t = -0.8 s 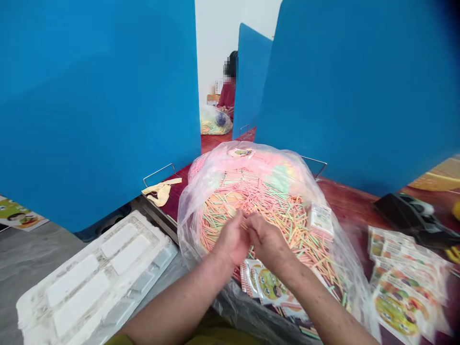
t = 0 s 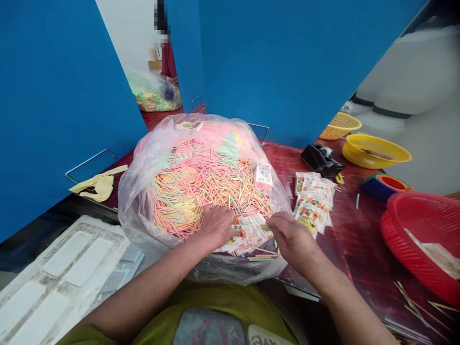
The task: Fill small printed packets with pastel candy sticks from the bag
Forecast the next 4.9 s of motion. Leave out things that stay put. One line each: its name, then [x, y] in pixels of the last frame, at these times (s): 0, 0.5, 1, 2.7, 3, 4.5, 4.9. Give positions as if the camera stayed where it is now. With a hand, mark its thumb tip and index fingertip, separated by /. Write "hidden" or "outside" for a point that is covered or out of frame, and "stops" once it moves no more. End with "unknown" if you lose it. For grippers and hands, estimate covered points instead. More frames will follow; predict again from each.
small printed candy packet: [240, 230] [235, 225] [239, 220] [307, 218] stops
bunch of pastel candy sticks: [266, 226] [256, 217] [259, 213] hidden hidden hidden hidden
bunch of pastel candy sticks: hidden hidden hidden hidden [180, 187] [205, 201] [227, 208]
left hand: [239, 230]/[233, 224] [239, 217]/[236, 222] [239, 217]/[237, 221] unknown
right hand: [270, 228]/[263, 235] [265, 217]/[258, 218] [276, 218]/[264, 214] [179, 206]/[179, 204] [192, 187]/[189, 190] [238, 192]/[237, 195] [237, 203]/[232, 201]

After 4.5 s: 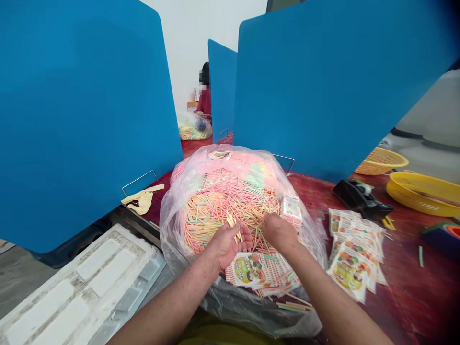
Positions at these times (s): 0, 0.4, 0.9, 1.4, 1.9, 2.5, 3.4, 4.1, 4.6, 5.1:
small printed candy packet: [249, 268] [249, 268] [270, 268] [264, 265] [266, 264] [270, 258] [271, 267] stops
bunch of pastel candy sticks: [234, 227] [256, 238] [310, 286] [289, 270] [271, 256] [283, 245] [280, 256] [280, 259] [285, 257] [282, 257]
left hand: [245, 222]/[245, 226] [269, 245]/[266, 254] [265, 268]/[266, 257] [260, 266]/[255, 252] [257, 257]/[256, 256] [269, 252]/[258, 259] [269, 261]/[273, 259] [270, 262]/[276, 259] [267, 258]/[275, 254] [267, 261]/[275, 255]
right hand: [265, 223]/[263, 226] [267, 235]/[260, 231] [321, 288]/[309, 291] [275, 260]/[268, 267] [281, 267]/[272, 265] [300, 255]/[289, 244] [306, 271]/[282, 266] [299, 269]/[277, 269] [308, 268]/[287, 254] [315, 272]/[286, 265]

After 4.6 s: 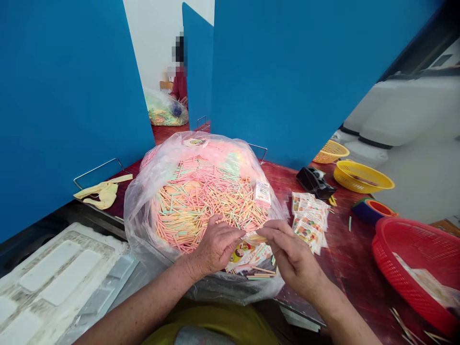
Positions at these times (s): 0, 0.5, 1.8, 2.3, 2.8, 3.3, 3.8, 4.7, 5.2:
small printed candy packet: [243, 247] [242, 247] [242, 250] [243, 249] [230, 249] [233, 248] [236, 250] [232, 246] [246, 247]
bunch of pastel candy sticks: [254, 237] [251, 237] [250, 235] [253, 243] [260, 236] [246, 233] [259, 233] [265, 234] [269, 235]
left hand: [239, 240]/[246, 235] [238, 242]/[246, 236] [237, 241]/[243, 238] [239, 237]/[241, 242] [241, 242]/[234, 240] [235, 237]/[235, 246] [235, 243]/[240, 242] [228, 231]/[235, 226] [240, 241]/[250, 233]
right hand: [272, 243]/[255, 234] [278, 245]/[254, 243] [266, 246]/[253, 237] [268, 267]/[255, 255] [273, 239]/[268, 235] [263, 245]/[251, 239] [274, 245]/[260, 239] [248, 249]/[247, 252] [275, 243]/[277, 232]

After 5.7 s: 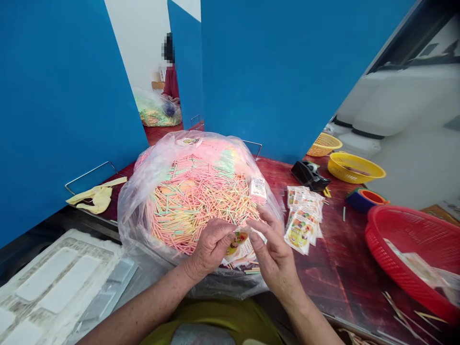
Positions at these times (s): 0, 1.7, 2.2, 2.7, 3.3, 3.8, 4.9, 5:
small printed candy packet: [239, 241] [291, 227] stops
small printed candy packet: hidden hidden [212, 247] [212, 247] [230, 244] [229, 246] [227, 242] [227, 242]
bunch of pastel candy sticks: hidden hidden [190, 199] [217, 213] [251, 231] [240, 236] [243, 225] [242, 225]
right hand: [256, 236]/[250, 226] [173, 224]/[173, 227] [190, 209]/[191, 214] [211, 222]/[205, 227] [254, 233]/[248, 236] [247, 240]/[240, 241] [254, 230]/[248, 226] [253, 229]/[246, 224]

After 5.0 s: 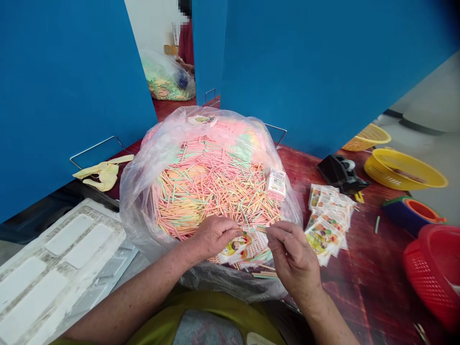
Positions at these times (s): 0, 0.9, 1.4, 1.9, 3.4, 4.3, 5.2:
small printed candy packet: [238, 242] [243, 247] [249, 241] [251, 246] [249, 234] [242, 236] [285, 256]
bunch of pastel candy sticks: [260, 229] [253, 234] [255, 227] [261, 236] [275, 230] hidden hidden
left hand: [242, 231]/[236, 239] [248, 238]/[256, 235] [248, 230]/[253, 226] [246, 238]/[253, 234] [242, 234]/[251, 229] [243, 240]/[255, 232] [280, 261]/[282, 252]
right hand: [274, 237]/[266, 230] [264, 241]/[250, 232] [270, 241]/[255, 231] [270, 252]/[256, 240] [293, 234]/[289, 226] [280, 224]/[271, 214] [295, 260]/[293, 239]

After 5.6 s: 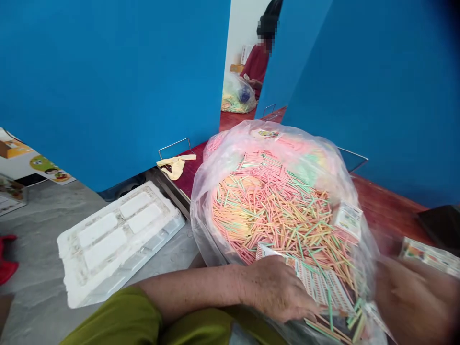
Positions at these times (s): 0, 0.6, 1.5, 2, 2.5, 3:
small printed candy packet: [374, 317] [408, 315] stops
small printed candy packet: hidden hidden [285, 275] [285, 275] [305, 274] [307, 270]
bunch of pastel candy sticks: hidden hidden [273, 215] [321, 278] [357, 295] [334, 290]

